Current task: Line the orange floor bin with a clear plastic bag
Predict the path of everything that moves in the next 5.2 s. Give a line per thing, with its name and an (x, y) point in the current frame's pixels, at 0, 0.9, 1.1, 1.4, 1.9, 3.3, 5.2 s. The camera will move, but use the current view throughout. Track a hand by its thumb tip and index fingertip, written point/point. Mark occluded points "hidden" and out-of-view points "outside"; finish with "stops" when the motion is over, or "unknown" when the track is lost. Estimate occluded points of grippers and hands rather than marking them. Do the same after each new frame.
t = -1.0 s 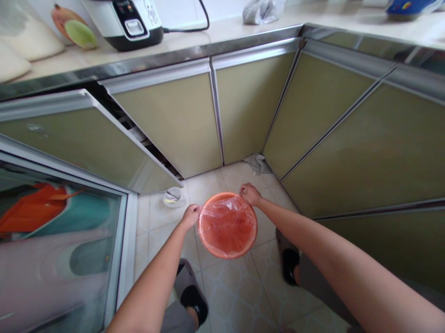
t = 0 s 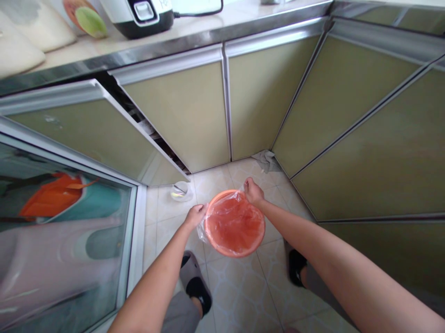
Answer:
right hand: (246, 183)/(245, 184) (242, 182)/(243, 182) (243, 183)/(243, 183) (244, 186)/(244, 187) (246, 193)/(245, 192) (243, 256)/(240, 251) (278, 258)/(278, 257)

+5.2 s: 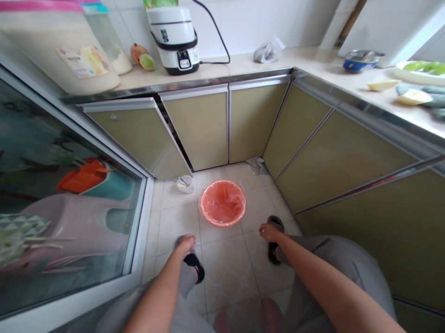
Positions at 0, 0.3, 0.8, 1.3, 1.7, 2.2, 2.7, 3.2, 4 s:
clear plastic bag: (223, 203) (223, 203) (223, 204) (223, 201) (223, 203) (223, 205) (222, 203) (220, 202) (230, 220)
left hand: (198, 235)/(196, 235) (197, 218)/(199, 219) (203, 206)/(204, 207) (200, 200)/(197, 203) (203, 195)/(202, 199) (200, 195)/(200, 194) unknown
right hand: (259, 233)/(259, 232) (250, 218)/(251, 219) (246, 202)/(245, 203) (246, 193)/(247, 197) (240, 189)/(242, 195) (243, 184)/(246, 191) (244, 180)/(249, 186) (240, 170)/(246, 176) (286, 205)/(291, 211)

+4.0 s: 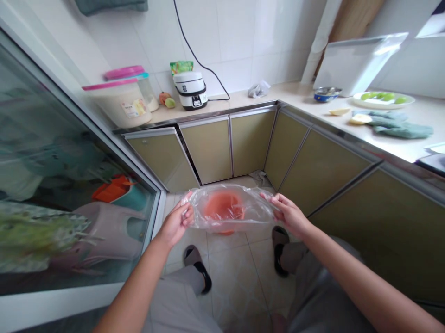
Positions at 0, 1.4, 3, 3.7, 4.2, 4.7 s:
clear plastic bag: (229, 208) (230, 244) (231, 238) (228, 242) stops
left hand: (191, 203)/(192, 194) (199, 234)/(199, 236) (210, 224)/(203, 232) (184, 160)/(189, 177) (203, 214)/(197, 213) (207, 222)/(204, 227)
right hand: (270, 198)/(277, 205) (256, 220)/(259, 222) (252, 206)/(256, 216) (235, 164)/(234, 180) (248, 204)/(252, 207) (246, 216)/(250, 221)

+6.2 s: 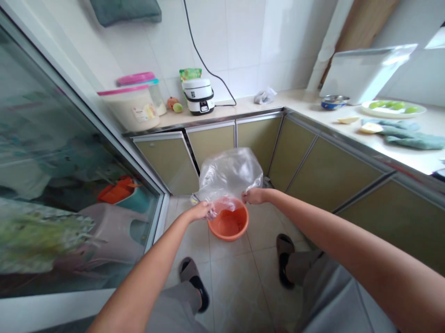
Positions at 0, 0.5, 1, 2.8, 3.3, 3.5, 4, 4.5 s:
clear plastic bag: (229, 176) (226, 182) (226, 183) (221, 204) (222, 210) (220, 209) (228, 217) (228, 220)
left hand: (212, 193)/(213, 196) (191, 175)/(189, 178) (201, 180)/(204, 178) (209, 204)/(210, 202) (205, 209)/(205, 210) (198, 210)/(197, 203) (219, 236)/(220, 233) (215, 239)/(216, 242)
right hand: (240, 185)/(243, 190) (257, 165)/(259, 166) (248, 156)/(252, 147) unknown

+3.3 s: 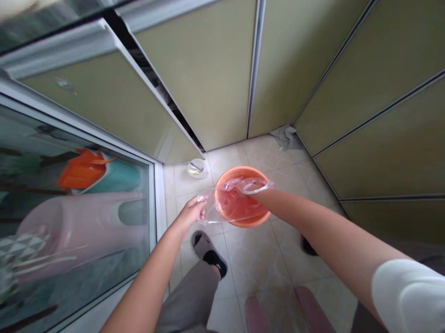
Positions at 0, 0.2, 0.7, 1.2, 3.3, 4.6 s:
clear plastic bag: (235, 200) (233, 202) (245, 206) (244, 208) (242, 196) (242, 194)
left hand: (208, 200)/(208, 197) (198, 205)/(193, 193) (234, 234)/(235, 228) (228, 236)/(231, 237) (212, 182)/(212, 185) (213, 177)/(213, 176)

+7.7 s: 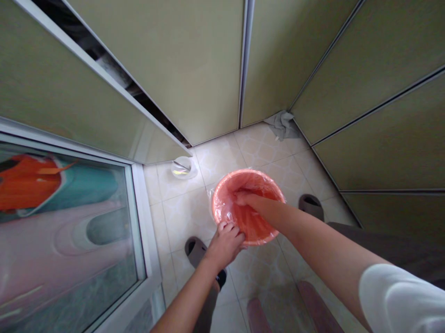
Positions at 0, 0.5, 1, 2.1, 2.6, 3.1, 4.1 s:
clear plastic bag: (247, 206) (246, 207) (246, 206) (257, 241) (257, 241) (257, 241) (247, 217)
left hand: (246, 248)/(243, 240) (247, 247)/(243, 240) (246, 248)/(240, 241) (206, 306)/(200, 260) (165, 316)/outside (196, 211)/(188, 201) (213, 206)/(218, 208)

